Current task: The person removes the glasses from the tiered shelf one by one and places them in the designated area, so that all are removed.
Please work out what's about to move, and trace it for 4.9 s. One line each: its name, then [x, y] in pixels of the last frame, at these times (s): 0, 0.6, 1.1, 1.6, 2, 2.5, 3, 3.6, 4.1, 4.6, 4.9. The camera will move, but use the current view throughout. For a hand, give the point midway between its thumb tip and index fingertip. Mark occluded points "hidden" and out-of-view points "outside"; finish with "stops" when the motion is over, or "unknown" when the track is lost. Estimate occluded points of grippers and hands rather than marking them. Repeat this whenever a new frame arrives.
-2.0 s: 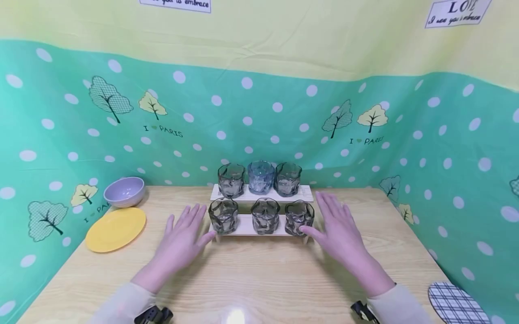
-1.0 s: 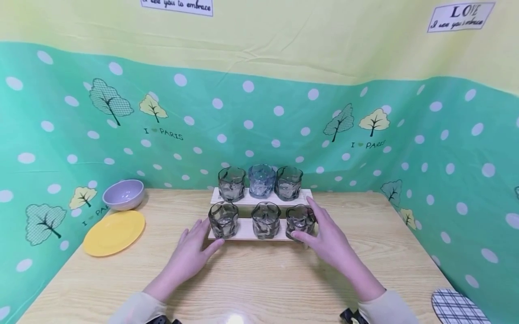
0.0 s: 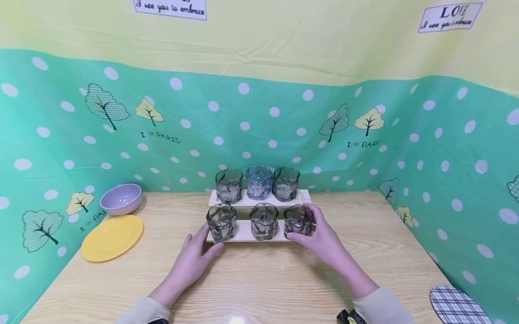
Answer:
smoky gray glass: [298, 221] [298, 221] [299, 222] [298, 222] [301, 223] [317, 217] [329, 205] [331, 202] [329, 206] stops
right hand: [294, 219] [295, 222] [295, 222] [295, 223] [299, 222] [313, 214] [327, 202] [330, 199] [328, 203] stops

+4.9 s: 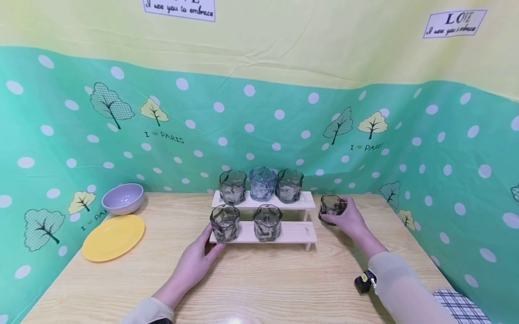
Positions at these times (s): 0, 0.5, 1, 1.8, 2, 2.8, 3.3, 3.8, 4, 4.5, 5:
right hand: [331, 208] [331, 209] [335, 205] [325, 201] [319, 202] [279, 214] [268, 218] [265, 221] stops

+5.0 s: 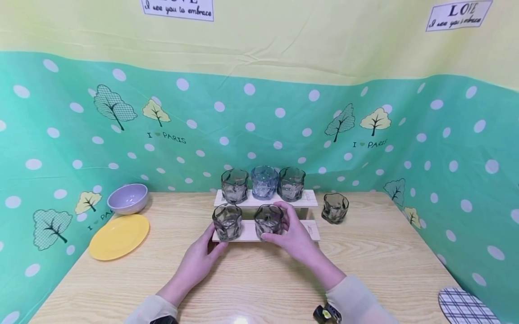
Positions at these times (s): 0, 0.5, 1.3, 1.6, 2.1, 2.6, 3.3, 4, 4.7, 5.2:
smoky gray glass: [269, 222] [269, 223] [285, 222] [303, 220] [332, 211] [356, 205] [367, 203] [364, 207] [362, 209] [362, 211]
right hand: [265, 220] [264, 221] [281, 220] [300, 217] [329, 207] [357, 200] [369, 198] [365, 202] [364, 207] [364, 209]

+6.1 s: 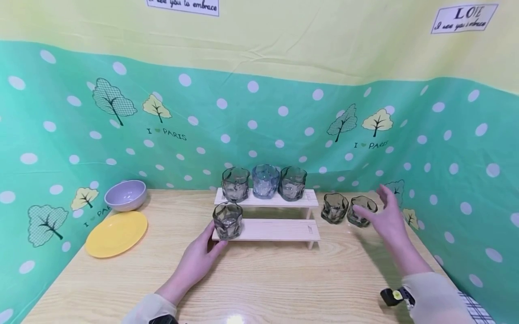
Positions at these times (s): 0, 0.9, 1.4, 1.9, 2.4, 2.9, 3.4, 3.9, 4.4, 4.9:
smoky gray glass: [228, 221] [228, 221] [228, 221] [228, 221] [228, 221] [228, 221] [228, 221] [231, 221] [240, 222] [242, 222]
right hand: [368, 194] [324, 197] [292, 206] [261, 212] [245, 213] [233, 217] [229, 222] [232, 225] [241, 227] [241, 227]

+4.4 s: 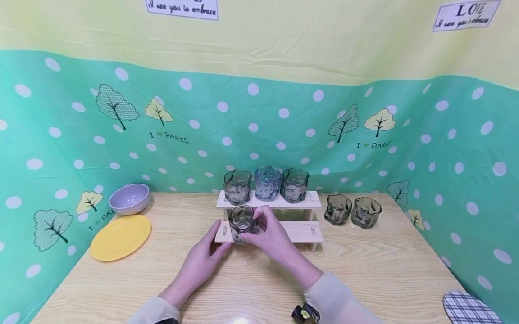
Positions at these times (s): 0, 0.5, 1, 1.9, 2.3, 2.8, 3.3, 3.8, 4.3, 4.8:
smoky gray glass: [242, 224] [244, 224] [245, 224] [258, 228] [280, 226] [321, 220] [355, 209] [384, 204] [401, 206] [402, 207]
right hand: [243, 229] [243, 229] [243, 230] [253, 223] [277, 221] [320, 214] [355, 201] [385, 196] [404, 197] [408, 198]

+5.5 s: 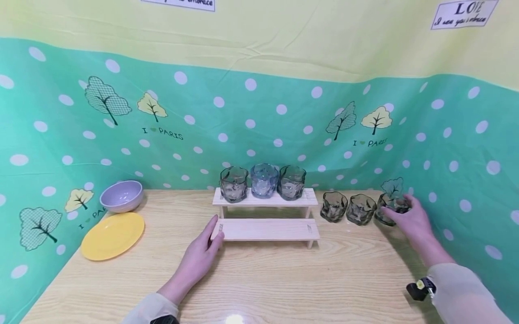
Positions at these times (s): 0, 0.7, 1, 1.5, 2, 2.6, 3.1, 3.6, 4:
right hand: [396, 200] [393, 204] [391, 205] [393, 202] [393, 192] [364, 170] [329, 167] [306, 170] [299, 173]

